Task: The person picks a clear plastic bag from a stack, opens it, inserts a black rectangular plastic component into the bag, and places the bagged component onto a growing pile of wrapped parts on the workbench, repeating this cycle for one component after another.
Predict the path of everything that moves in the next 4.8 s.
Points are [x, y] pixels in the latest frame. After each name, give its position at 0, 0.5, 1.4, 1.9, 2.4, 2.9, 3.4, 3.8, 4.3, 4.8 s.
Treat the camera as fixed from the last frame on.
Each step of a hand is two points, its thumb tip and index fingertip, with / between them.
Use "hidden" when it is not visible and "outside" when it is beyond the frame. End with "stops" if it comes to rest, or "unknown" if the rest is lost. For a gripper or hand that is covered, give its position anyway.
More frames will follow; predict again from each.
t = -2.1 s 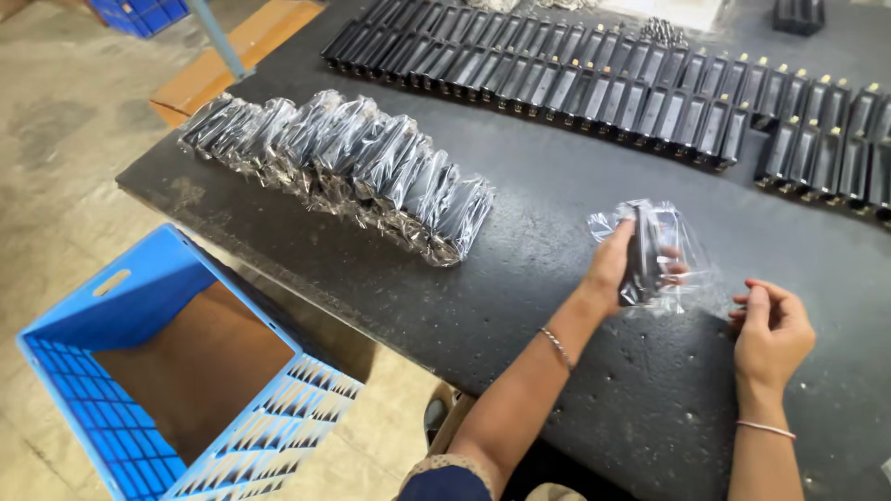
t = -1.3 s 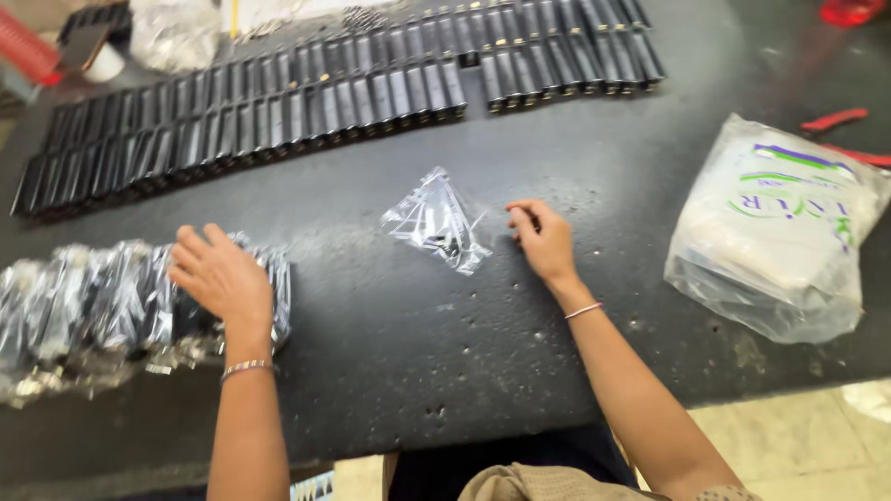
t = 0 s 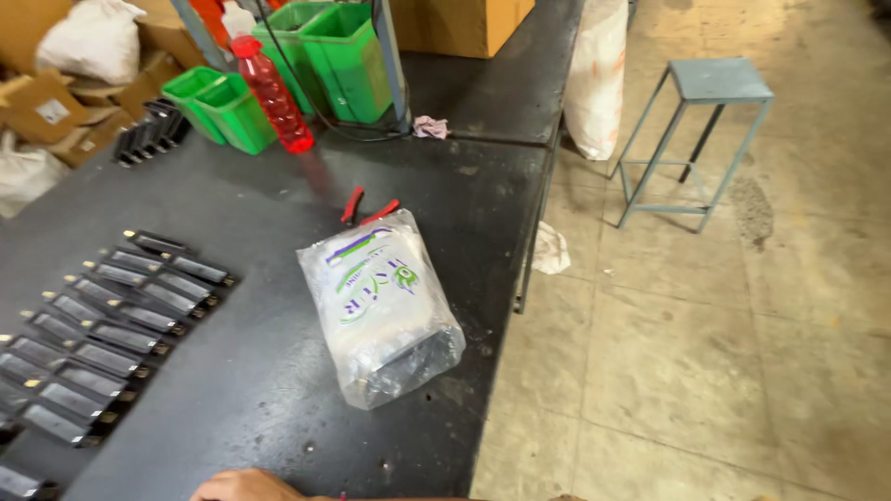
right hand: outside outside outside outside outside outside outside outside outside [222, 481]/[210, 498]

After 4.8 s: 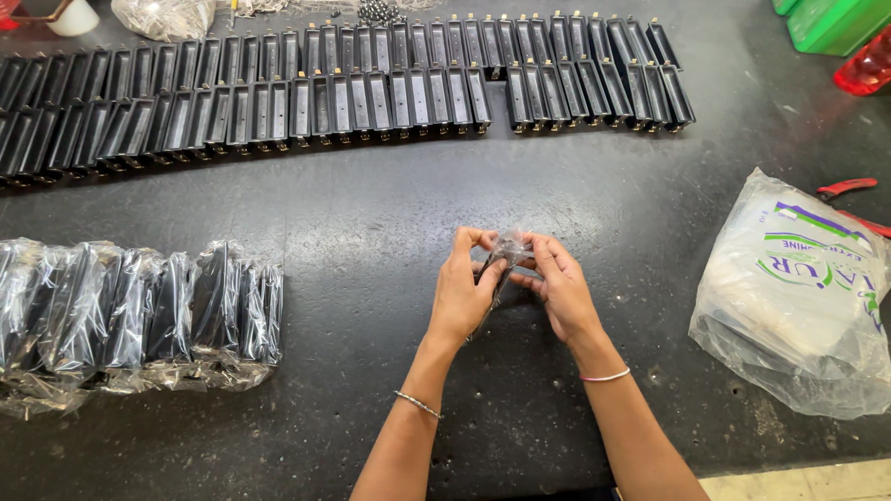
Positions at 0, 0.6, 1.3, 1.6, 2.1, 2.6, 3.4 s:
black component in clear bag: [494, 278] [502, 272] [514, 278] [523, 279] stops
left hand: [503, 260]/[486, 246] [508, 259]/[513, 240] [515, 275]/[510, 258] [515, 276]/[523, 255] [518, 275]/[529, 251] [514, 279]/[525, 258] [515, 277]/[520, 252]
right hand: [540, 242]/[517, 239] [529, 249]/[515, 233] [531, 262]/[516, 248] [537, 257]/[523, 249] [537, 256]/[532, 250] [549, 246]/[528, 253] [534, 260]/[523, 255]

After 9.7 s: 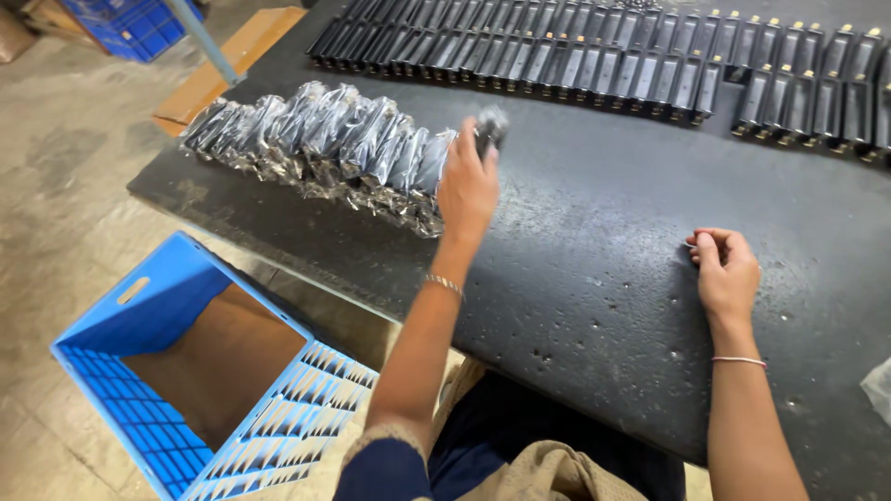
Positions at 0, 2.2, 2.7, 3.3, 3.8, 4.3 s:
black component in clear bag: [486, 142] hidden hidden hidden hidden [456, 202]
right hand: [706, 235]/[700, 234] outside outside outside outside outside

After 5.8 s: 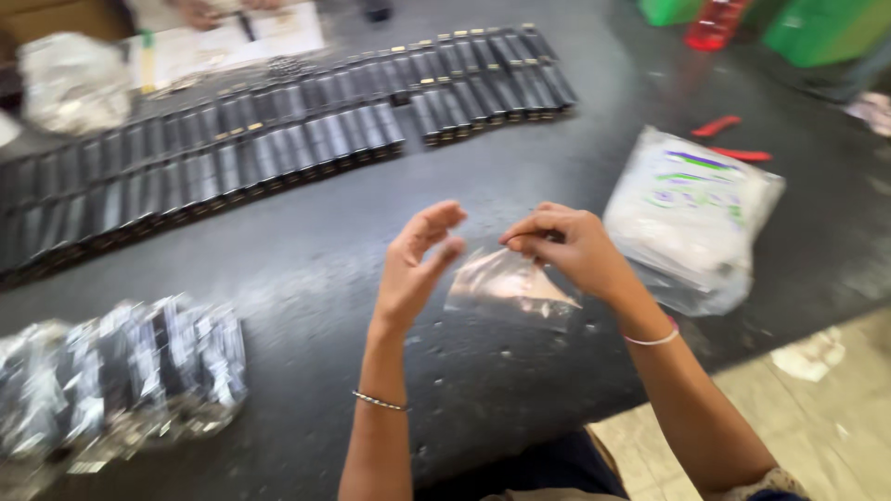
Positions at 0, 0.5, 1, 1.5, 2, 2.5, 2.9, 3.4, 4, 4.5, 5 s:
small clear plastic bag: [512, 289] [441, 321] [451, 327] [450, 319] [439, 328] [434, 317] [423, 220] [366, 217] [419, 222] [428, 221] [392, 227]
left hand: [462, 240]/[455, 210] [400, 252]/[400, 249] [409, 250]/[413, 263] [398, 250]/[403, 263] [374, 249]/[383, 254] [362, 252]/[367, 271] [401, 262]/[410, 249] [404, 266]/[407, 263] [451, 267]/[452, 264] [448, 266]/[447, 266] [381, 256]/[363, 258]
right hand: [515, 242]/[508, 235] [418, 251]/[419, 251] [427, 246]/[433, 260] [422, 247]/[427, 259] [421, 250]/[416, 264] [453, 215]/[449, 238] [457, 208]/[445, 203] [424, 247]/[401, 220] [417, 241]/[414, 215] [411, 222]/[421, 208] [389, 252]/[376, 198]

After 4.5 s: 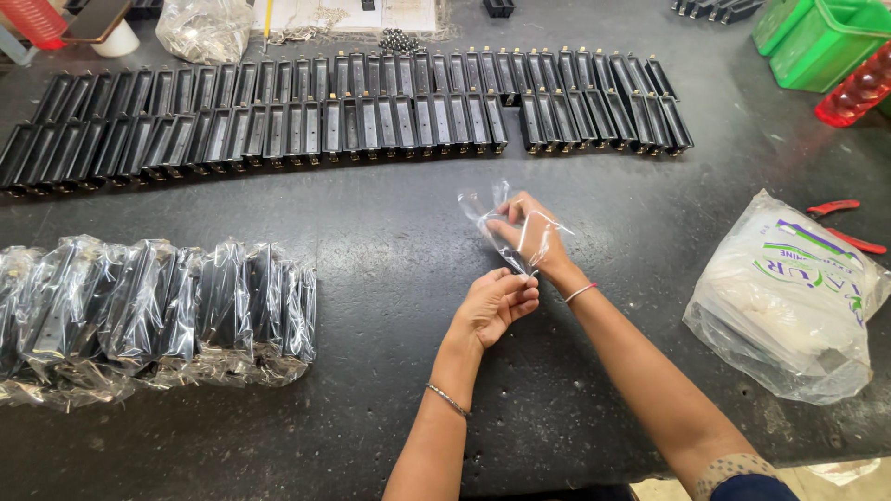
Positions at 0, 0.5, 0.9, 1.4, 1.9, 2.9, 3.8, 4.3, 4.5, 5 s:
small clear plastic bag: [510, 227] [477, 224] [436, 227] [429, 229] [382, 248] [447, 255] [443, 249] [465, 258] [474, 264] [481, 267]
black rectangular plastic component: [477, 121] [477, 121] [477, 121] [477, 121] [477, 121] [553, 237] [567, 291] [535, 294] [522, 283] [512, 268]
black rectangular plastic component: [496, 120] [496, 120] [496, 120] [496, 120] [496, 120] [572, 231] [581, 242] stops
left hand: [522, 276]/[519, 276] [462, 251]/[444, 247] [472, 288]/[466, 243] [445, 251]/[444, 240] [440, 238]/[435, 229] [495, 268]/[500, 263] [470, 274]/[489, 238] [502, 286]/[528, 256] [522, 297]/[540, 266] [530, 304]/[545, 257]
right hand: [492, 223]/[504, 211] [463, 247]/[465, 191] [430, 255]/[411, 224] [449, 278]/[434, 264] [486, 165]/[484, 136] [577, 278]/[576, 263] [612, 310]/[609, 318] [571, 303]/[566, 309] [559, 297]/[551, 302] [544, 279]/[537, 285]

